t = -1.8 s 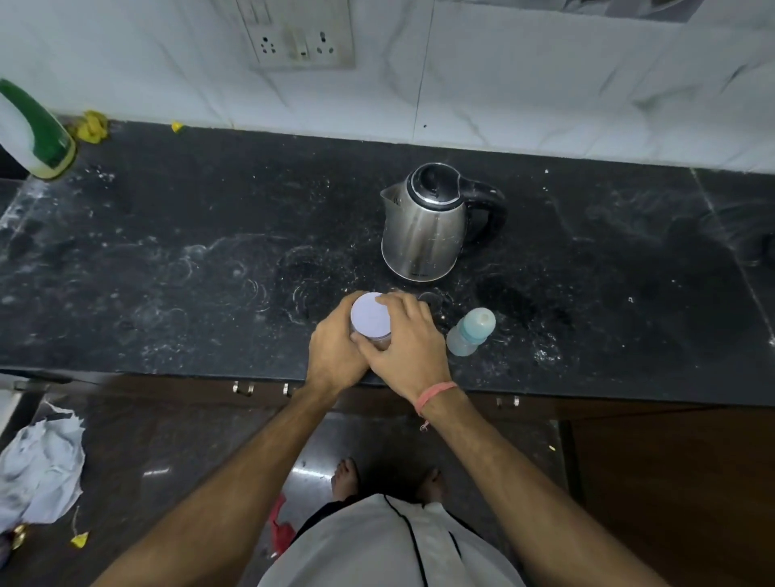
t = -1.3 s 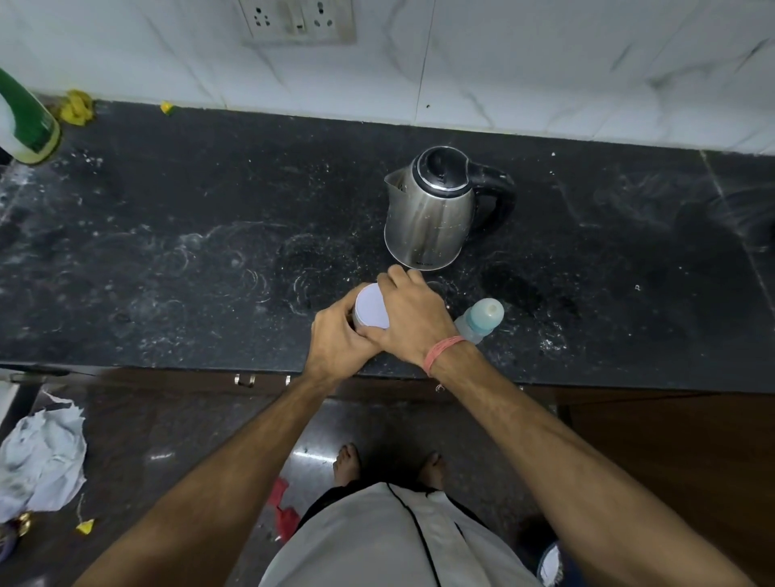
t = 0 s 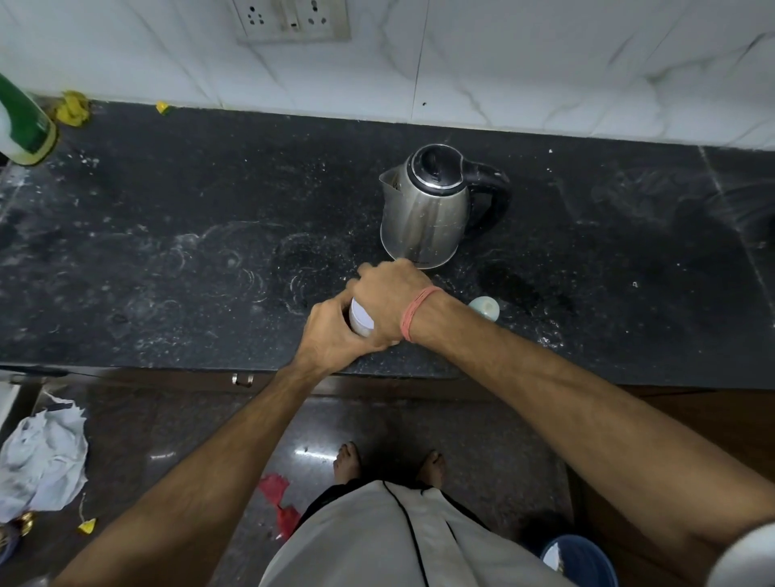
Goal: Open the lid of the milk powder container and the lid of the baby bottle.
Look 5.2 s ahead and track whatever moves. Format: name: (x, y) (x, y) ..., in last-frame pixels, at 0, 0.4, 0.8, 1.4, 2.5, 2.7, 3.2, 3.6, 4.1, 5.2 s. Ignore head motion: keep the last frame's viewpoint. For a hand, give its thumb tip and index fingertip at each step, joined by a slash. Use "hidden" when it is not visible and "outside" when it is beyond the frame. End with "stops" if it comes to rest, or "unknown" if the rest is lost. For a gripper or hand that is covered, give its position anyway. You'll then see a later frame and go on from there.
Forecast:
clear milk powder jar: (362, 327) (371, 321) (377, 313) (377, 314) (394, 305) stops
round lavender lid: (362, 312) (358, 281) (425, 357) (422, 351) hidden hidden hidden hidden hidden hidden
translucent bottle cap: (484, 309) (484, 309) (484, 309) (484, 309) (486, 312) (483, 316) (524, 337) (511, 346) hidden hidden
left hand: (394, 342)/(374, 306) (397, 340)/(375, 308) (399, 341)/(376, 292) (397, 344)/(379, 292) (480, 329)/(484, 300) (484, 331)/(479, 307) (493, 336)/(478, 300) (491, 335)/(475, 301) (468, 336)/(472, 301) (477, 333)/(467, 303)
right hand: (363, 318)/(361, 286) (388, 325)/(353, 293) (408, 374)/(432, 365) (406, 370)/(420, 356) (473, 322)/(484, 291) (484, 327)/(476, 293) (516, 351)/(522, 324) (503, 364)/(512, 327) (463, 331)/(481, 301) (468, 318)/(466, 291)

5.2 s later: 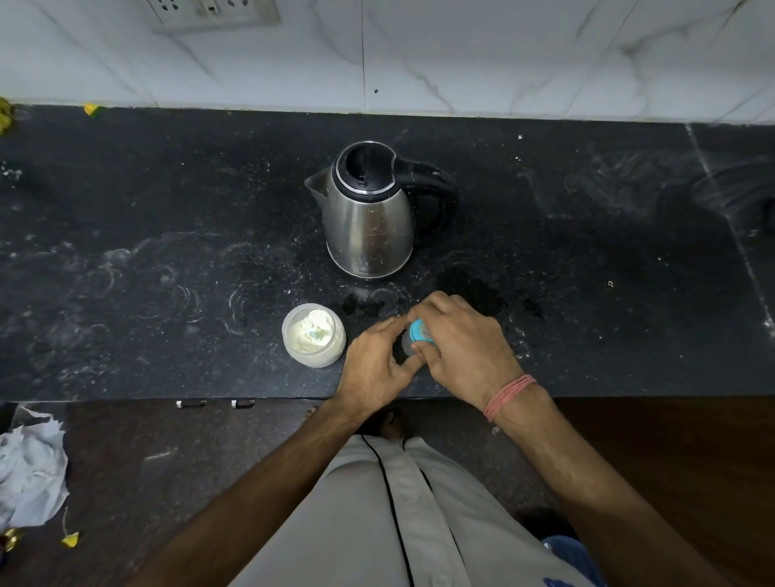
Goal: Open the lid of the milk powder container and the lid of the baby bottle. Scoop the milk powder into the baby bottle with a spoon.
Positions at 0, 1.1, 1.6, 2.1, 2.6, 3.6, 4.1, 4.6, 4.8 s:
clear baby bottle: (411, 343) (410, 340) (418, 336) (423, 312) (419, 311) stops
blue bottle ring with nipple: (420, 332) (425, 330) (447, 319) (439, 376) (430, 372) stops
left hand: (426, 350)/(418, 315) (419, 349)/(420, 311) (435, 352)/(420, 311) (440, 328)/(423, 293) (435, 326)/(417, 290) (382, 339)/(371, 309) (345, 342)/(306, 301) (346, 346)/(276, 291) (349, 347)/(280, 293)
right hand: (410, 338)/(409, 306) (406, 341)/(421, 300) (440, 339)/(433, 298) (434, 397)/(439, 365) (431, 397)/(431, 361) (419, 342)/(420, 331) (341, 335)/(338, 332) (320, 333)/(320, 321) (320, 333)/(325, 330)

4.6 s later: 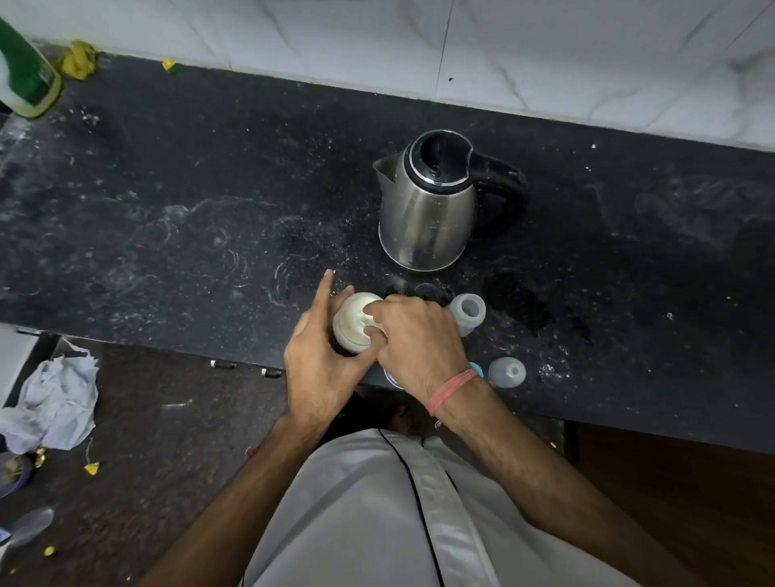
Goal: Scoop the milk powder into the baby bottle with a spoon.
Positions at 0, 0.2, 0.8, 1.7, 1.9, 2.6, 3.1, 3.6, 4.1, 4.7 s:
pale green measuring scoop: (372, 319) (374, 319) (380, 320) (493, 284) (507, 292) (495, 308) (491, 308) (484, 310) stops
left hand: (389, 335)/(328, 270) (392, 337)/(332, 272) (398, 341)/(339, 276) (392, 336)/(342, 275) (403, 326)/(356, 268) (480, 335)/(467, 283) (481, 332)/(467, 294) stops
right hand: (366, 319)/(366, 307) (365, 318)/(369, 316) (405, 312)/(400, 313) (535, 294)/(527, 294) (550, 299)/(542, 297) (525, 310)/(521, 307) (509, 313)/(508, 303) (512, 330)/(504, 306) (518, 348)/(504, 321) (516, 345)/(503, 321)

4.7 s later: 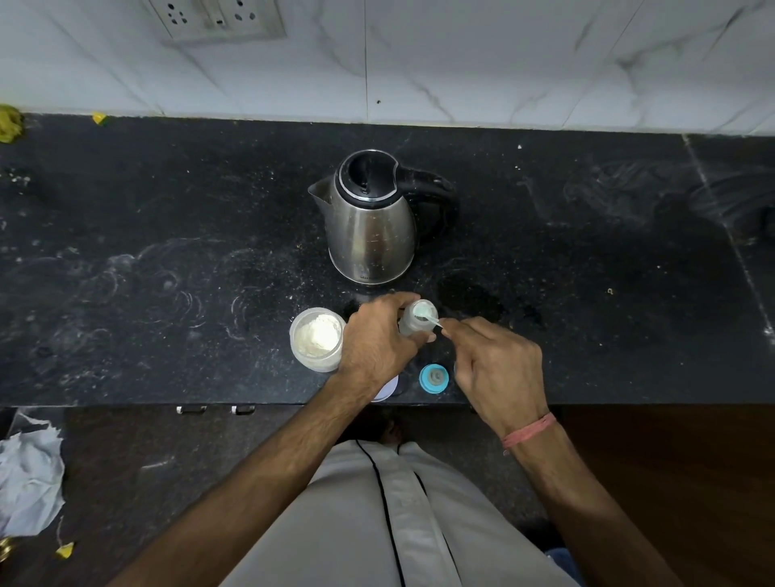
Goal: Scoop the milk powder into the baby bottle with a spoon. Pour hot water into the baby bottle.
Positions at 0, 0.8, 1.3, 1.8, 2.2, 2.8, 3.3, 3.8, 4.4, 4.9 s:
clear milk powder jar: (318, 339) (318, 339) (318, 339) (319, 339) (316, 335) (308, 325) (297, 322) stops
clear baby bottle: (418, 320) (418, 320) (417, 319) (417, 319) (417, 319) (417, 319) (417, 319) (420, 321) (387, 312) (382, 313)
pale green measuring scoop: (429, 317) (436, 312) (445, 297) (352, 312) (317, 334) (300, 323) stops
left hand: (434, 333)/(420, 301) (432, 333)/(419, 299) (422, 350)/(384, 279) (341, 356)/(299, 312) (331, 346)/(306, 314) (328, 338)/(292, 303) (333, 330)/(269, 283) (437, 342)/(422, 291) (384, 319)/(383, 292) (393, 321)/(376, 290)
right hand: (468, 340)/(453, 320) (468, 312)/(462, 306) (483, 303)/(474, 302) (387, 307)/(379, 309) (324, 330)/(326, 334) (340, 297)/(343, 301) (439, 275)/(435, 281) (439, 293)/(435, 296) (429, 190)/(438, 173) (430, 166)/(427, 215)

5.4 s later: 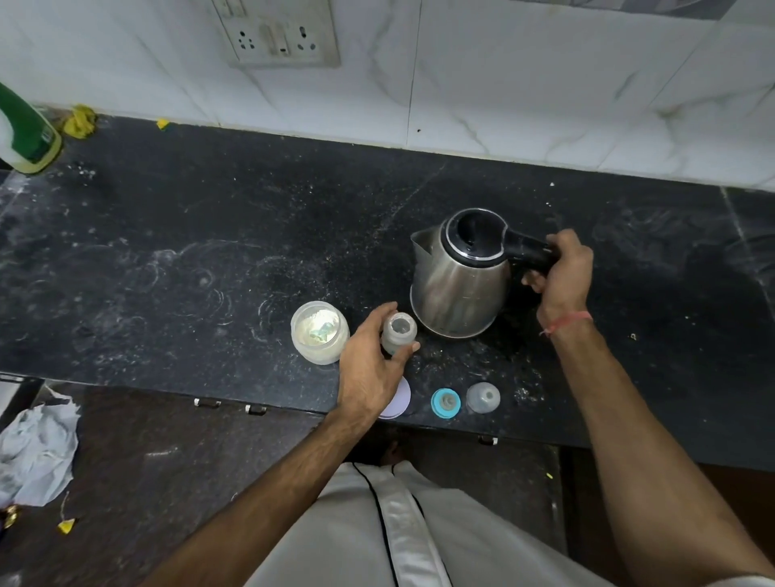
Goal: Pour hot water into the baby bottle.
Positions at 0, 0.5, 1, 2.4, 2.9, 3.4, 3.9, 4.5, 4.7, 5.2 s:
steel electric kettle: (463, 275) (508, 307) (496, 316) (487, 311) (486, 310) (484, 310) stops
right hand: (548, 238)/(545, 254) (592, 242)/(591, 278) (555, 243)/(579, 283) (537, 232)/(557, 272) (535, 230)/(556, 270) (531, 230)/(553, 268) (529, 229)/(550, 267) (525, 225)/(550, 263) stops

